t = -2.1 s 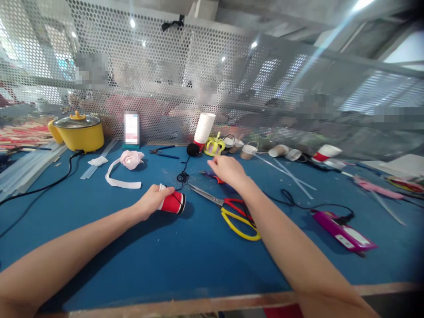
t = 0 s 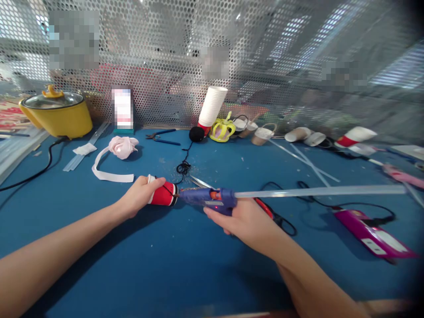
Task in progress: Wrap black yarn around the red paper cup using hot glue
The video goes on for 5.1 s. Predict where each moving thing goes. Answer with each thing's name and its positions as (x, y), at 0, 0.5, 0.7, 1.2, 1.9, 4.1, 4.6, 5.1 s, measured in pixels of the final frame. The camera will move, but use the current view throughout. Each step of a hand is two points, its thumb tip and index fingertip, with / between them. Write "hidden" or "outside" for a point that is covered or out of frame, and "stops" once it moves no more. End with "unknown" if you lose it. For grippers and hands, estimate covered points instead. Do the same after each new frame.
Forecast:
right hand: (205, 208)/(204, 208) (205, 208)/(205, 210) (206, 208)/(206, 210) (204, 206)/(204, 207) (206, 203)/(209, 212) (207, 211)/(211, 220) (207, 204)/(215, 215) (209, 207)/(216, 219)

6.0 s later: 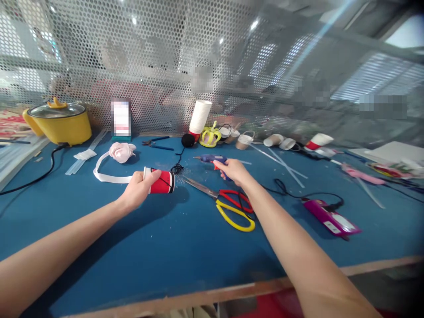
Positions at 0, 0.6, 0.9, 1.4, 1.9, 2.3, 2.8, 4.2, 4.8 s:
red paper cup: (160, 181) (167, 189) (165, 188) (167, 189) (168, 191) (166, 191) (166, 188) stops
blue hot glue gun: (215, 162) (220, 170) stops
left hand: (161, 171)/(156, 186) (171, 188)/(156, 198) (171, 189)/(157, 198) (172, 189)/(157, 198) (173, 191)/(157, 200) (171, 194)/(161, 201) (171, 176)/(156, 192) (172, 179)/(159, 195) (170, 179)/(156, 196)
right hand: (213, 161)/(219, 170) (162, 177)/(167, 183) (164, 177)/(171, 178) (171, 171)/(171, 177) unknown

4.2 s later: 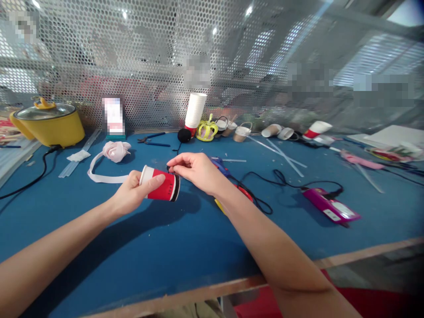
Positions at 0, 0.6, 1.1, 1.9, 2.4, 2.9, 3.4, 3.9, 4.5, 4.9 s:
blue hot glue gun: (220, 165) (220, 165) (220, 165) (220, 165) (220, 165) (214, 163) (211, 162) (210, 165) (198, 182) (197, 183)
left hand: (165, 176)/(153, 193) (163, 176)/(151, 195) (165, 178)/(152, 195) (166, 174)/(171, 181) (171, 183)/(170, 189) (166, 179)/(161, 187) (164, 181)/(160, 188) (164, 182)/(157, 191) stops
right hand: (175, 168)/(168, 167) (174, 171)/(167, 169) (173, 168)/(166, 166) (178, 182)/(184, 189) (179, 183)/(163, 177) (196, 161)/(193, 162) (213, 165)/(215, 162) (202, 174)/(203, 177) (193, 192)/(196, 198) (194, 194)/(197, 200)

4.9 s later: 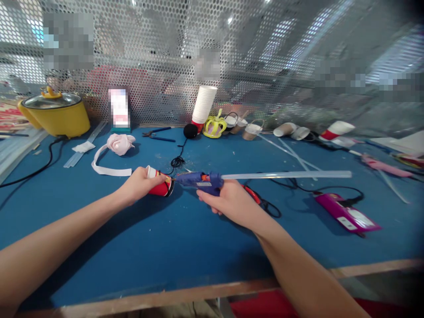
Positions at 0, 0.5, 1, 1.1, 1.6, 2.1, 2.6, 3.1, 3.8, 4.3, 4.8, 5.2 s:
blue hot glue gun: (203, 181) (203, 181) (203, 183) (203, 184) (203, 185) (200, 189) (201, 188) (200, 189) (198, 193) (203, 187) (203, 181) (201, 179)
right hand: (198, 192)/(201, 198) (199, 193)/(201, 199) (199, 193)/(201, 200) (199, 194)/(202, 202) (199, 196)/(202, 203) (198, 199)/(202, 206) (199, 198)/(204, 206) (198, 199)/(203, 208) (200, 200)/(203, 209) (201, 197)/(205, 206) (200, 192)/(203, 201) (197, 188)/(200, 198)

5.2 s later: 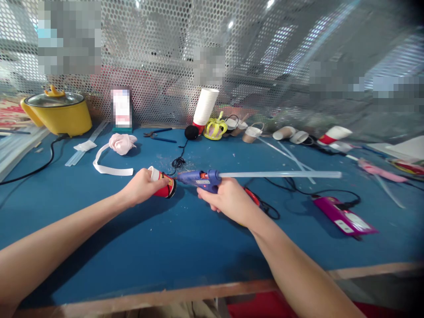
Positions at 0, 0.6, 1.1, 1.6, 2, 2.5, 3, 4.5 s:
red paper cup: (163, 185) (163, 185) (163, 185) (162, 184) (162, 184) (161, 184) (161, 184) (161, 175)
blue hot glue gun: (202, 179) (201, 180) (204, 182) (203, 182) (203, 183) (201, 190) (203, 185) (220, 160)
left hand: (170, 180)/(155, 190) (170, 180)/(155, 189) (170, 179)/(153, 188) (169, 178)/(154, 187) (169, 178)/(155, 188) (168, 176)/(159, 187) (168, 177)/(159, 188) (168, 172)/(160, 182)
right hand: (198, 189)/(201, 199) (199, 190)/(201, 199) (200, 191)/(203, 201) (200, 193)/(203, 201) (201, 193)/(203, 201) (200, 201)/(203, 207) (200, 196)/(204, 204) (218, 153)/(219, 161)

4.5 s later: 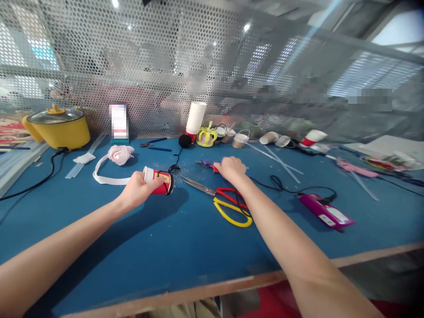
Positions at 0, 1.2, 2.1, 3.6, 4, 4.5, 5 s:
red paper cup: (159, 182) (163, 193) (169, 195) (166, 189) (161, 180) (163, 182) (162, 186)
left hand: (165, 179)/(158, 189) (171, 184)/(167, 191) (176, 191)/(174, 198) (173, 183)/(169, 191) (167, 171)/(167, 177) (171, 179)/(171, 186) (166, 170)/(170, 180)
right hand: (210, 159)/(212, 166) (183, 165)/(187, 171) (180, 167)/(183, 175) (171, 172)/(178, 181) (184, 168)/(186, 178) (178, 185)/(182, 189) (179, 190)/(183, 194)

